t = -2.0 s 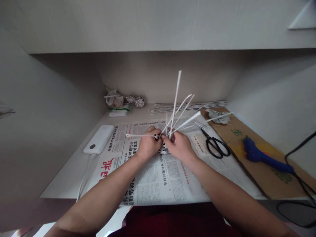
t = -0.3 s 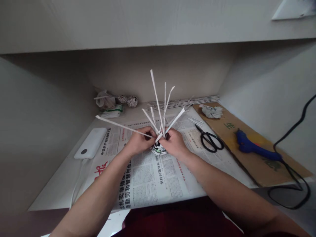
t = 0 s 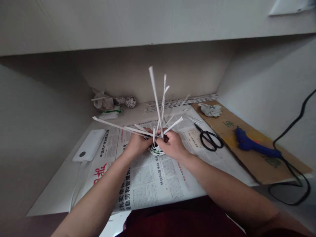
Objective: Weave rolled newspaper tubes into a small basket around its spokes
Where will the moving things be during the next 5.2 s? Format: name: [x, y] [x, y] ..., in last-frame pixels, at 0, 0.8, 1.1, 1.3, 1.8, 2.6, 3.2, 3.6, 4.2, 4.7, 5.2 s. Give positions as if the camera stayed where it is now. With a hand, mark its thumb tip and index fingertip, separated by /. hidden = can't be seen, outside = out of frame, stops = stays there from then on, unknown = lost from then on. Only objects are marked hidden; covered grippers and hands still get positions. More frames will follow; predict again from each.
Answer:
woven newspaper-tube basket with spokes: [157, 147] [155, 139] [157, 141] [157, 141] [156, 141] [157, 144] [157, 143] [158, 143] [156, 144] stops
left hand: [157, 138]/[154, 138] [152, 131]/[152, 133] [154, 133]/[154, 135] [154, 133]/[154, 135] [153, 132]/[155, 131] [152, 134]/[154, 134] [154, 134]/[153, 133] [152, 135]/[155, 135] [151, 138]/[155, 134] [151, 137]/[155, 135] [152, 137]/[155, 137]
right hand: [157, 139]/[154, 136] [160, 134]/[159, 130] [157, 131]/[158, 128] [158, 132]/[158, 130] [158, 133]/[157, 132] [158, 133]/[157, 134] [161, 132]/[162, 131] [161, 131]/[161, 130] [158, 132]/[158, 132] [160, 134]/[159, 134] [159, 136]/[157, 137]

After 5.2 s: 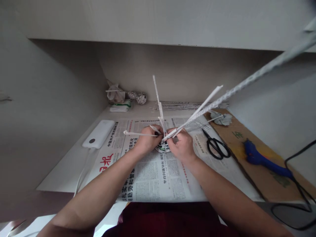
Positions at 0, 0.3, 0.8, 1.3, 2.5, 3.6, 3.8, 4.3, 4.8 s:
left hand: [161, 136]/[163, 136] [162, 136]/[166, 137] [165, 136]/[168, 137] [164, 137]/[171, 139] [170, 138]/[168, 136] [163, 134]/[160, 135] [163, 133]/[159, 134] [160, 133]/[159, 134] [163, 135]/[162, 138]
right hand: [168, 135]/[166, 136] [170, 132]/[170, 132] [172, 129]/[172, 130] [173, 129]/[172, 130] [164, 134]/[167, 136] [171, 132]/[168, 132] [171, 133]/[169, 132] [170, 129]/[171, 131] [167, 132]/[167, 133]

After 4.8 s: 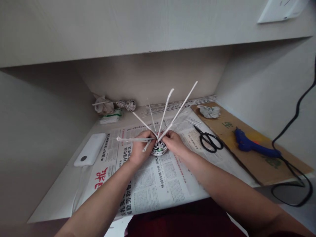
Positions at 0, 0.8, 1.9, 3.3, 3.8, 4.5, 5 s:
left hand: [155, 139]/[154, 142] [154, 138]/[156, 136] [154, 139]/[156, 136] [153, 138]/[155, 136] [155, 140]/[158, 143] [158, 144]/[162, 146] [160, 143]/[156, 139]
right hand: [158, 135]/[159, 136] [159, 137]/[161, 136] [158, 138]/[151, 137] [163, 127]/[165, 128] [160, 134]/[160, 133] [161, 135]/[160, 135] [159, 136]/[157, 135]

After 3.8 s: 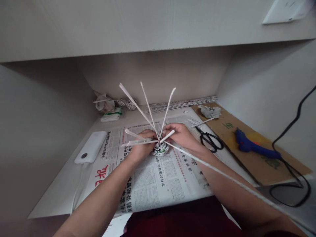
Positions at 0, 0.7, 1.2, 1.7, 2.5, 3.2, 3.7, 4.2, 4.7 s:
woven newspaper-tube basket with spokes: [160, 147] [162, 150] [161, 151] [161, 151] [155, 143] [157, 145] [157, 144] [156, 145] [158, 146]
left hand: [156, 139]/[159, 142] [159, 143]/[163, 145] [161, 142]/[158, 138] [162, 145]/[162, 142] [148, 137]/[150, 137] [151, 139]/[153, 138] [150, 138]/[155, 135] [151, 138]/[155, 132] [153, 139]/[158, 134]
right hand: [162, 133]/[162, 132] [162, 134]/[161, 134] [161, 135]/[159, 134] [162, 134]/[163, 134] [165, 143]/[167, 148] [160, 131]/[159, 132] [160, 132]/[161, 131] [159, 136]/[155, 135] [160, 138]/[158, 135]

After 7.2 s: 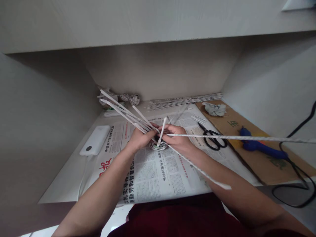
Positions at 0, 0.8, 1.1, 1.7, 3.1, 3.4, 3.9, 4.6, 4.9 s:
woven newspaper-tube basket with spokes: [159, 142] [162, 144] [164, 144] [166, 145] [166, 146] [167, 146] [166, 146] [165, 148] [165, 148]
left hand: [156, 131]/[159, 128] [161, 142]/[162, 138] [162, 136]/[162, 137] [164, 136]/[163, 141] [166, 147]/[168, 144] [164, 155]/[169, 146] [166, 143]/[167, 141] [166, 148]/[165, 147] [166, 149]/[165, 147]
right hand: [161, 135]/[157, 131] [162, 133]/[164, 130] [164, 131]/[165, 128] [163, 129]/[168, 128] [164, 136]/[164, 135] [162, 135]/[164, 135] [163, 131]/[166, 132] [161, 139]/[161, 137] [160, 136]/[162, 136]

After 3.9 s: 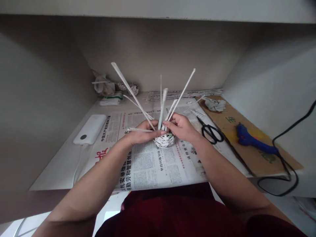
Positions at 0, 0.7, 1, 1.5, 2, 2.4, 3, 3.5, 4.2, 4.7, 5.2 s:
left hand: [166, 135]/[166, 133] [165, 140]/[163, 139] [164, 141]/[164, 139] [167, 142]/[167, 140] [167, 142]/[167, 142] [167, 141]/[168, 141] [168, 142]/[166, 142] [169, 140]/[167, 142] [168, 142]/[168, 141] [163, 136]/[163, 135] [165, 141]/[165, 137]
right hand: [163, 123]/[165, 124] [160, 130]/[160, 129] [159, 127]/[161, 128] [165, 126]/[166, 131] [165, 131]/[164, 130] [168, 131]/[166, 130] [163, 127]/[164, 126] [167, 128]/[165, 127] [164, 125]/[164, 127] [167, 129]/[164, 127] [162, 125]/[162, 126]

